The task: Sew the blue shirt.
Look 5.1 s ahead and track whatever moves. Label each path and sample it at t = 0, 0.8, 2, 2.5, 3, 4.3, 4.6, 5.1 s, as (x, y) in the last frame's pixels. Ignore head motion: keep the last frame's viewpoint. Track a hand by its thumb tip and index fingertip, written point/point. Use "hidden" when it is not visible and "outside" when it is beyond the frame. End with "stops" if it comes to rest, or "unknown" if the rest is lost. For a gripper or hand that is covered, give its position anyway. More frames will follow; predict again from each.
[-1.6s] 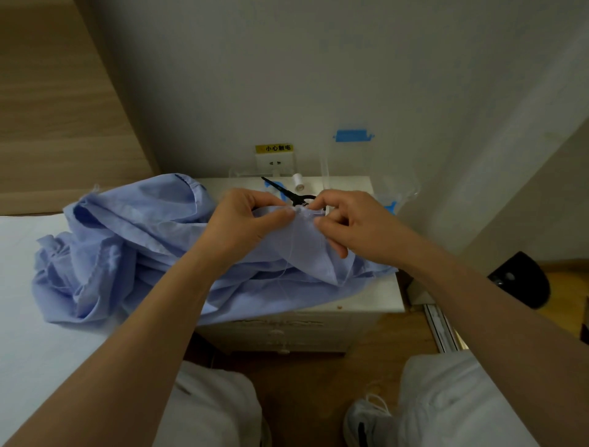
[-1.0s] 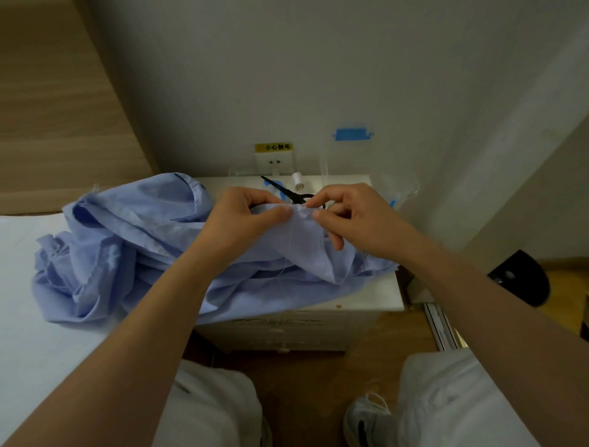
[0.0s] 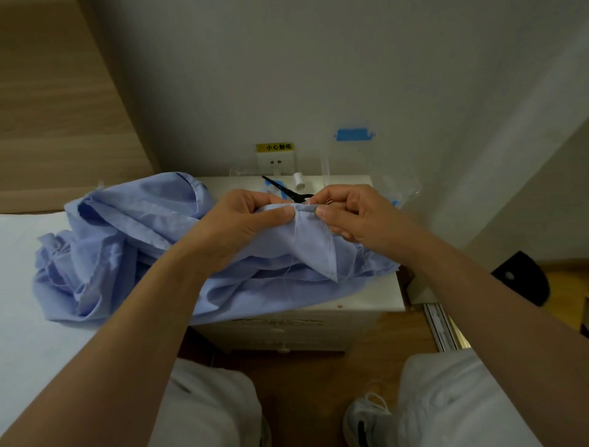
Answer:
sewing needle with white thread: (308, 209) (304, 204) (349, 402) (297, 213) (293, 308) (343, 193) (339, 189) (313, 203)
left hand: (293, 210)/(299, 217) (293, 209)/(300, 220) (279, 188)/(285, 205) (285, 190)/(291, 209) (283, 187)/(288, 206) (291, 202)/(295, 208) (291, 200)/(297, 205) (291, 200)/(302, 204)
right hand: (317, 206)/(304, 208) (312, 201)/(307, 204) (314, 340)/(310, 394) (288, 212)/(302, 211) (298, 327)/(298, 327) (317, 197)/(317, 207) (317, 196)/(316, 202) (321, 202)/(308, 200)

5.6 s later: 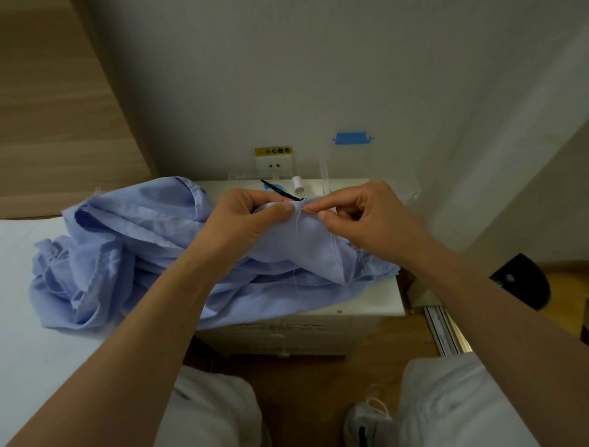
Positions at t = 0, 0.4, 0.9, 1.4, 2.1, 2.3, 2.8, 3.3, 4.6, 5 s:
sewing needle with white thread: (309, 213) (309, 218) (311, 220) (309, 217) (309, 210) (307, 211) (299, 214) (329, 368) (287, 280) (312, 199)
left hand: (288, 205)/(299, 212) (289, 209)/(296, 213) (292, 211)/(295, 213) (292, 214)/(304, 222) (296, 214)/(302, 223) (298, 216)/(305, 223) (301, 213)/(304, 223) (278, 191)/(288, 205) (283, 191)/(287, 213) (289, 200)/(297, 211)
right hand: (320, 209)/(304, 203) (323, 217)/(304, 193) (319, 218)/(310, 221) (318, 217)/(305, 216) (321, 210)/(307, 209) (314, 213)/(304, 203) (299, 213)/(301, 211) (333, 365)/(333, 376) (288, 286)/(294, 289) (302, 200)/(298, 187)

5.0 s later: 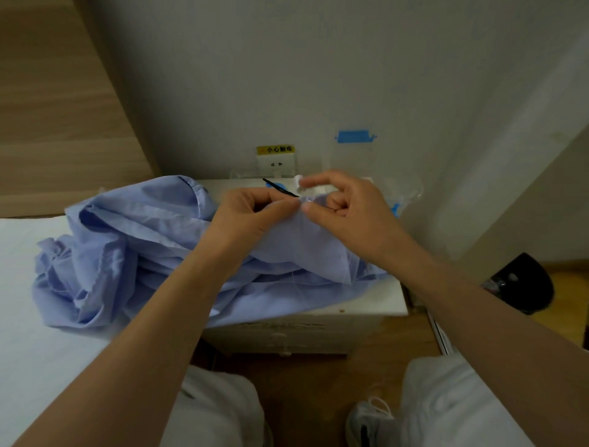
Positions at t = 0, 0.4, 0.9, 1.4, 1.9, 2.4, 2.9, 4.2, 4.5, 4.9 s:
sewing needle with white thread: (315, 198) (327, 205) (326, 206) (316, 208) (313, 210) (313, 217) (312, 213) (310, 204) (310, 209) (302, 214)
left hand: (292, 199)/(300, 210) (284, 210)/(289, 215) (296, 205)/(306, 210) (293, 201)/(303, 204) (290, 201)/(301, 206) (294, 205)/(303, 212) (290, 204)/(295, 211) (294, 206)/(302, 215) (300, 213)/(306, 222) (303, 209)/(308, 219)
right hand: (305, 199)/(301, 185) (311, 210)/(318, 218) (310, 211)/(313, 215) (325, 204)/(312, 204) (325, 205)/(307, 203) (325, 216)/(302, 198) (320, 211)/(313, 215) (320, 205)/(311, 206) (317, 208)/(310, 200) (303, 213)/(302, 209)

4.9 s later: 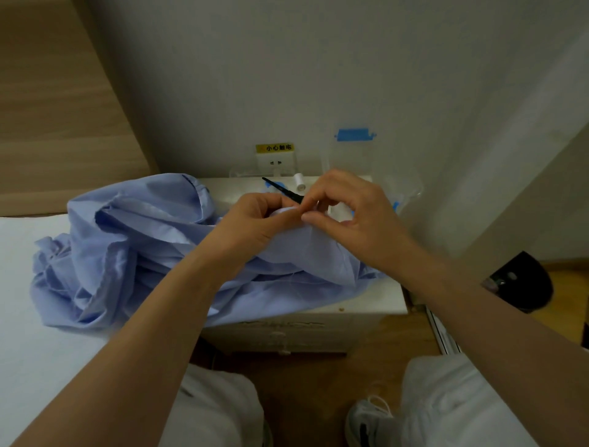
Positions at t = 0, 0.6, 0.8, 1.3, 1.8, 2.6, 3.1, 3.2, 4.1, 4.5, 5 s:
sewing needle with white thread: (302, 213) (344, 418) (281, 273) (305, 221) (301, 311) (329, 198) (325, 192) (328, 191) (314, 213) (313, 218) (309, 213)
left hand: (303, 208)/(307, 218) (279, 187)/(288, 206) (280, 186)/(282, 211) (283, 188)/(288, 208) (281, 187)/(282, 210) (293, 204)/(295, 216) stops
right hand: (302, 211)/(302, 207) (339, 392)/(339, 409) (284, 272)/(281, 277) (292, 223)/(305, 227) (303, 323)/(304, 323) (315, 202)/(315, 206) (319, 199)/(313, 192) (328, 194)/(319, 189) (325, 211)/(306, 206) (324, 219)/(314, 219) (321, 211)/(313, 215)

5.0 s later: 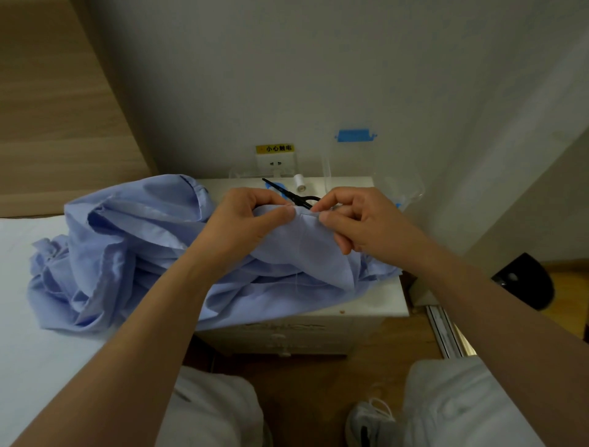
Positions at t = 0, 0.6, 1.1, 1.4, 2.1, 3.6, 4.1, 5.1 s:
sewing needle with white thread: (309, 215) (309, 211) (302, 204) (307, 208) (285, 279) (326, 185) (329, 199) (315, 205)
left hand: (291, 206)/(298, 215) (296, 207)/(306, 215) (294, 206)/(303, 213) (299, 209)/(306, 218) (287, 195)/(290, 220) (288, 197)/(297, 211) (290, 204)/(293, 217) (291, 199)/(300, 199)
right hand: (322, 213)/(314, 217) (321, 212)/(311, 215) (316, 204)/(311, 208) (314, 207)/(310, 198) (288, 280)/(283, 283) (319, 192)/(316, 181) (314, 203)/(314, 207) (329, 201)/(306, 197)

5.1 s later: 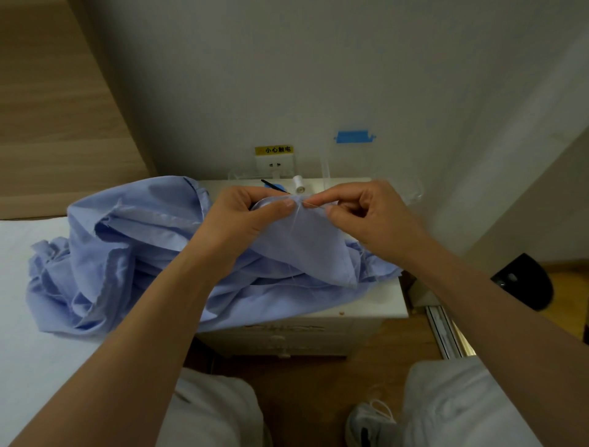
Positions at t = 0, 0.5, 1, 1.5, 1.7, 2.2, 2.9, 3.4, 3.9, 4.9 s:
sewing needle with white thread: (314, 206) (313, 221) (312, 220) (312, 212) (310, 211) (304, 202) (305, 203) (290, 220) (292, 228) (303, 294)
left hand: (289, 200)/(299, 201) (292, 209)/(299, 210) (296, 210)/(295, 215) (288, 206)/(297, 214) (285, 206)/(298, 215) (288, 206)/(301, 209) (293, 207)/(303, 214) (290, 201)/(297, 217) (280, 188)/(288, 204) (285, 193)/(293, 204)
right hand: (328, 203)/(305, 199) (327, 220)/(299, 189) (323, 216)/(309, 218) (322, 208)/(308, 211) (323, 209)/(307, 209) (314, 203)/(316, 209) (314, 200)/(305, 196) (288, 218)/(294, 219) (295, 228)/(290, 238) (299, 296)/(302, 299)

